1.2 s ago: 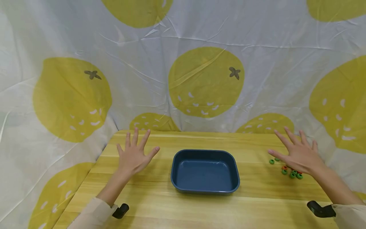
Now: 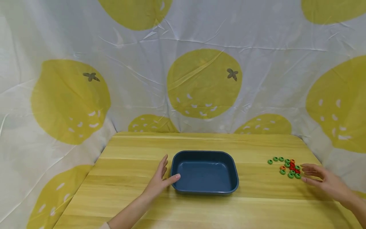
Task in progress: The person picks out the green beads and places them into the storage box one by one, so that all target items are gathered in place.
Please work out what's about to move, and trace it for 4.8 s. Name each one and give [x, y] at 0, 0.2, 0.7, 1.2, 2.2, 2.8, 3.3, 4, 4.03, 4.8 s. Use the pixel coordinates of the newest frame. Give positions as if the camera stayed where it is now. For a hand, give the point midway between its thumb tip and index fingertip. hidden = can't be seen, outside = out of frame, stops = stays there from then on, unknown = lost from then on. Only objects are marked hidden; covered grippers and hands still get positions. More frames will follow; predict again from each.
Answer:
green bead: [298, 176] [298, 176] [297, 176] [298, 175] [276, 161] [262, 156] [248, 154] [228, 150] [227, 150] [202, 152]
left hand: [169, 165] [171, 171] [173, 175] stops
right hand: [299, 171] [297, 177] [294, 176] [293, 176] [273, 163] [258, 158] [245, 157] [227, 154] [226, 154] [200, 156]

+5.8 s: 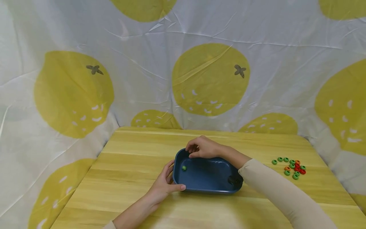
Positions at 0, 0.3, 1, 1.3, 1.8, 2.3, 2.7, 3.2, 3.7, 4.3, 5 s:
right hand: [184, 155] [189, 154] [207, 153] [217, 151] [235, 153] [250, 153] [268, 156] [290, 164] [297, 174] [292, 174] [291, 171]

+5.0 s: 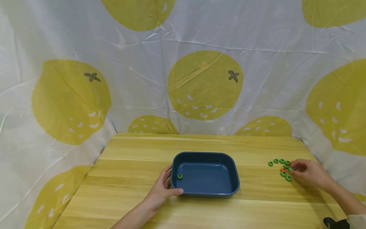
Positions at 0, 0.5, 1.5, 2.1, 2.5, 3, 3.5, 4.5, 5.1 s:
green bead: [290, 169] [276, 162] [250, 153] [237, 151] [229, 150] [217, 149] [200, 150] [181, 167] [181, 167]
right hand: [286, 172] [273, 164] [247, 156] [234, 154] [226, 153] [213, 152] [196, 152] [184, 155] [194, 154]

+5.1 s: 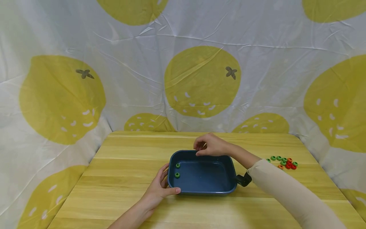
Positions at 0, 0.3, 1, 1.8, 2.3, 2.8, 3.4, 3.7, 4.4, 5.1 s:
green bead: [285, 175] [285, 175] [285, 175] [285, 175] [285, 175] [285, 175] [285, 175] [285, 174] [287, 168] [268, 159]
right hand: [192, 153] [196, 154] [212, 154] [238, 156] [256, 159] [271, 165] [282, 174] [280, 176] [281, 170] [263, 160]

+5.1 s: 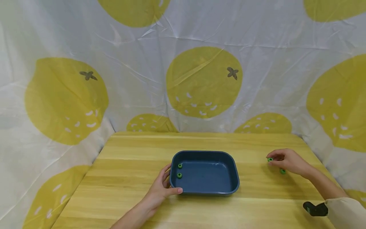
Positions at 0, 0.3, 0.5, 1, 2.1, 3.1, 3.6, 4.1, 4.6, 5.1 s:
green bead: [270, 159] [259, 157] [252, 156] [242, 153] [216, 150] [192, 155] [183, 159] [228, 185] stops
right hand: [265, 161] [254, 159] [247, 157] [236, 155] [211, 153] [186, 157] [177, 162] [177, 160] [190, 158] [202, 158]

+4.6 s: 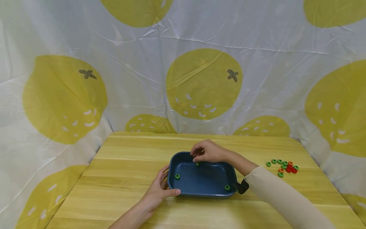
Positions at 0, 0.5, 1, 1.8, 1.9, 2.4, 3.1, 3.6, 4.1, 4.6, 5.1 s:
green bead: [280, 174] [280, 174] [280, 174] [280, 174] [280, 174] [280, 174] [280, 174] [283, 174] [278, 169] [262, 162] [249, 156]
right hand: [188, 159] [200, 159] [214, 158] [238, 160] [241, 159] [260, 163] [278, 174] [277, 176] [273, 170] [257, 163] [244, 158]

